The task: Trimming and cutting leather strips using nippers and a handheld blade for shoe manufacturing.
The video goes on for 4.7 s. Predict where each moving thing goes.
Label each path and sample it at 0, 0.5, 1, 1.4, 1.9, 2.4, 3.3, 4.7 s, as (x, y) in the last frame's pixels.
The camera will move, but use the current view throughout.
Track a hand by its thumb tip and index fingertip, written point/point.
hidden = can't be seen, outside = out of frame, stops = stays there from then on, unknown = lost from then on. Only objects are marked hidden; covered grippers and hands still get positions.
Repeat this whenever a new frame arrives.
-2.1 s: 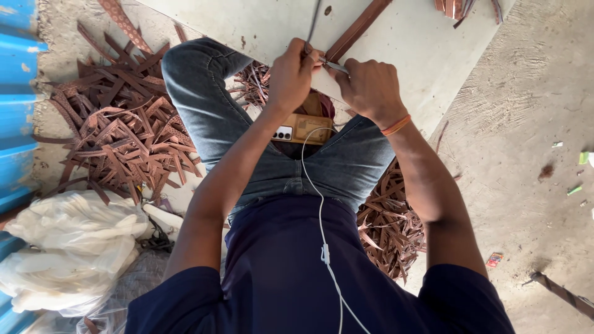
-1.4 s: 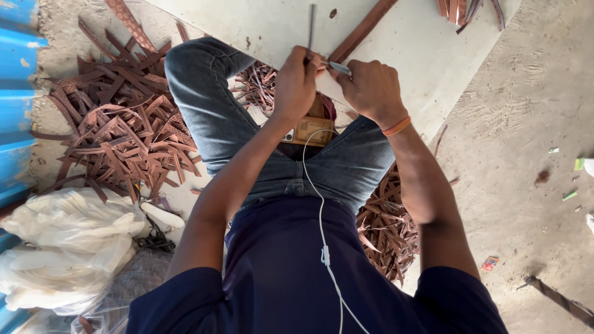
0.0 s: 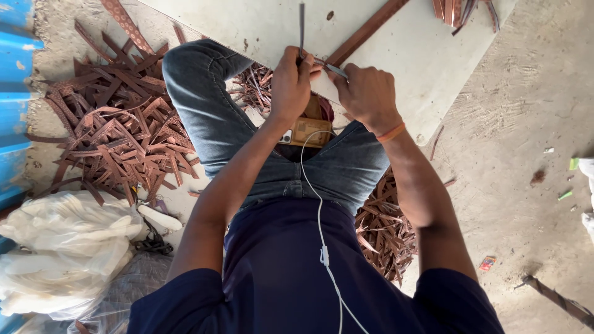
red-handled metal nippers: (338, 71) (341, 67) (354, 85) (286, 103) (413, 80) (411, 83) (388, 79) (387, 78)
V-shaped brown leather strap: (342, 53) (342, 53) (318, 54) (150, 126) hidden hidden hidden hidden
thin leather strip: (302, 43) (298, 42) (225, 70) hidden hidden hidden hidden hidden
V-shaped brown leather strap: hidden hidden hidden hidden hidden outside (323, 44) (326, 43)
left hand: (311, 56)/(310, 61) (306, 55)/(308, 57) (207, 71)/(214, 69) (266, 105)/(260, 98) outside outside (330, 84)/(333, 77) (227, 122)/(229, 117)
right hand: (330, 73)/(349, 88) (334, 69)/(351, 85) (336, 89)/(354, 91) (268, 112)/(256, 93) (400, 68)/(396, 72) (400, 70)/(396, 76) (379, 62)/(385, 80) (380, 66)/(385, 62)

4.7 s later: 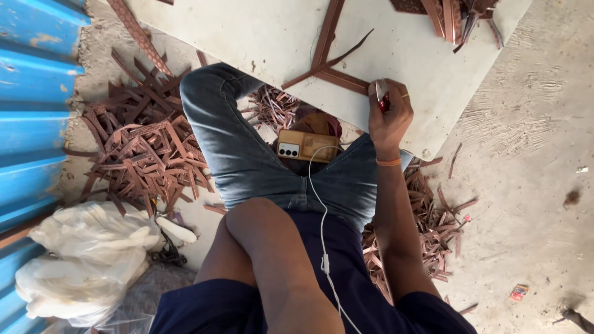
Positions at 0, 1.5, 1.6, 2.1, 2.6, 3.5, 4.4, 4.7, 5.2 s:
red-handled metal nippers: (381, 97) (382, 99) (385, 98) (385, 105) (378, 75) (350, 93) (347, 92) stops
V-shaped brown leather strap: (322, 67) (321, 59) (323, 62) (334, 63) (329, 72) (338, 70) stops
thin leather strip: (336, 60) (336, 60) (336, 60) (351, 74) (341, 78) (328, 97) (319, 95) (318, 93) (313, 97)
left hand: (231, 140)/(232, 136) (326, 81)/(320, 72) (324, 67)/(309, 49) (337, 73)/(331, 60) (332, 96)/(326, 86) (334, 82)/(330, 83) (324, 81)/(326, 82) (327, 77)/(327, 81) (324, 82)/(325, 83)
right hand: (374, 86)/(379, 82) (370, 91)/(379, 87) (371, 93)/(381, 91) (375, 98)/(381, 95) (357, 69)/(363, 78) (345, 95)/(364, 104) stops

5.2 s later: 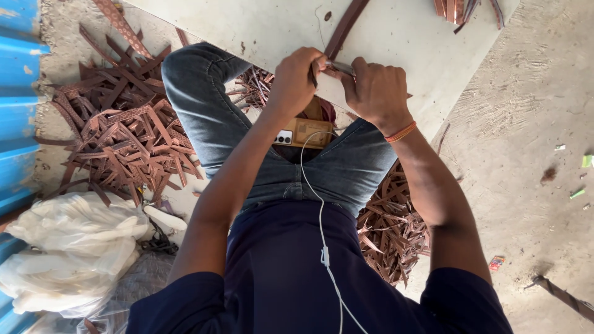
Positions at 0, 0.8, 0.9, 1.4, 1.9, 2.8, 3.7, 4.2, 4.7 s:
thin leather strip: (313, 75) (316, 80) (315, 80) (305, 73) (308, 84) (305, 76) (301, 72) (299, 74) (282, 57)
left hand: (321, 59)/(322, 60) (321, 65)/(322, 64) (321, 64)/(321, 64) (313, 62)/(317, 65) (314, 68)/(316, 65) (310, 65)/(307, 65) (307, 58)/(308, 65) (306, 60)/(306, 65) (277, 53)/(288, 58)
right hand: (343, 72)/(360, 81) (343, 78)/(361, 87) (344, 79)/(361, 87) (338, 78)/(356, 86) (337, 74)/(355, 83) (330, 79)/(351, 88) (328, 76)/(348, 87) (332, 75)/(350, 83) (332, 71)/(350, 79)

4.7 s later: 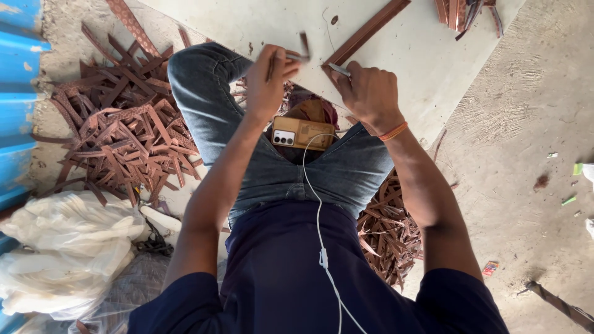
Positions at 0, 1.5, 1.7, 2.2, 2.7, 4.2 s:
red-handled metal nippers: (341, 71) hidden (524, 21) (369, 126) (383, 105) (347, 75)
V-shaped brown leather strap: hidden hidden outside (360, 80) (335, 59) (341, 47)
thin leather strip: hidden hidden hidden (370, 50) (355, 53) (326, 74)
left hand: (282, 52)/(293, 58) (289, 95)/(289, 94) (298, 104)/(297, 103) (356, 74)/(362, 74) (333, 52)/(331, 38) (334, 58)/(328, 61)
right hand: (336, 73)/(353, 82) outside (510, 2)/(502, 13) (363, 118)/(349, 119) (370, 95)/(372, 90) (339, 76)/(360, 89)

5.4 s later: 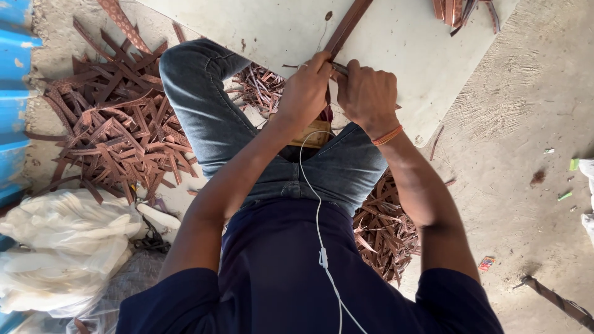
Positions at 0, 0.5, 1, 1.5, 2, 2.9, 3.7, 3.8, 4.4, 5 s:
red-handled metal nippers: (340, 69) (340, 76) (339, 75) (333, 73) (338, 71) (334, 70) (331, 73) (330, 73) (327, 71) (355, 90)
V-shaped brown leather strap: (333, 47) (330, 52) (331, 53) (329, 53) (329, 53) (331, 54) (328, 55) (329, 56) (328, 54) (329, 64)
thin leather strip: (297, 67) (312, 79) (308, 75) (299, 67) (313, 87) (310, 94) (300, 81) (301, 82) (291, 77) (259, 80)
left hand: (323, 76)/(324, 68) (319, 62)/(315, 64) (317, 59)/(316, 61) (314, 58)/(316, 62) (319, 70)/(317, 67) (314, 76)/(313, 75) (305, 66)/(305, 64) (306, 69)/(304, 65) (299, 62)/(299, 62) (236, 84)/(244, 82)
right hand: (337, 73)/(354, 83) (335, 77)/(355, 87) (337, 78)/(354, 86) (329, 76)/(349, 88) (334, 73)/(353, 83) (331, 73)/(350, 85) (328, 76)/(345, 84) (328, 77)/(346, 83) (323, 75)/(343, 82) (331, 87)/(352, 78)

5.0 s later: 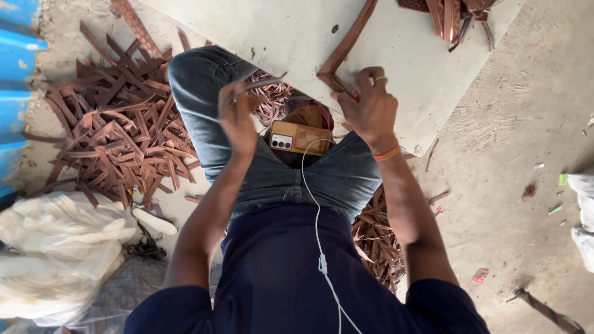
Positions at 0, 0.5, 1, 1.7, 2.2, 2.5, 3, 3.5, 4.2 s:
red-handled metal nippers: (356, 94) (401, 64) (447, 32) (399, 100) (357, 68) (347, 80) (351, 87) (346, 82) (354, 87)
V-shaped brown leather strap: (330, 69) (152, 129) hidden hidden hidden hidden hidden hidden hidden
bunch of brown leather straps: hidden hidden (459, 1) (392, 20) stops
left hand: (239, 88)/(248, 85) (273, 99)/(274, 93) (284, 108)/(286, 106) (327, 76)/(322, 61) (322, 79)/(328, 68) (323, 83)/(322, 70) (322, 72)/(319, 70) (321, 74)/(322, 68) (319, 71)/(316, 69)
right hand: (332, 90)/(353, 82) (307, 78)/(309, 63) (427, 26)/(436, 31) (381, 101)/(388, 92) (358, 72)/(364, 53) (333, 81)/(346, 78) (341, 80)/(355, 87) (337, 79)/(355, 89) (334, 82)/(355, 84)

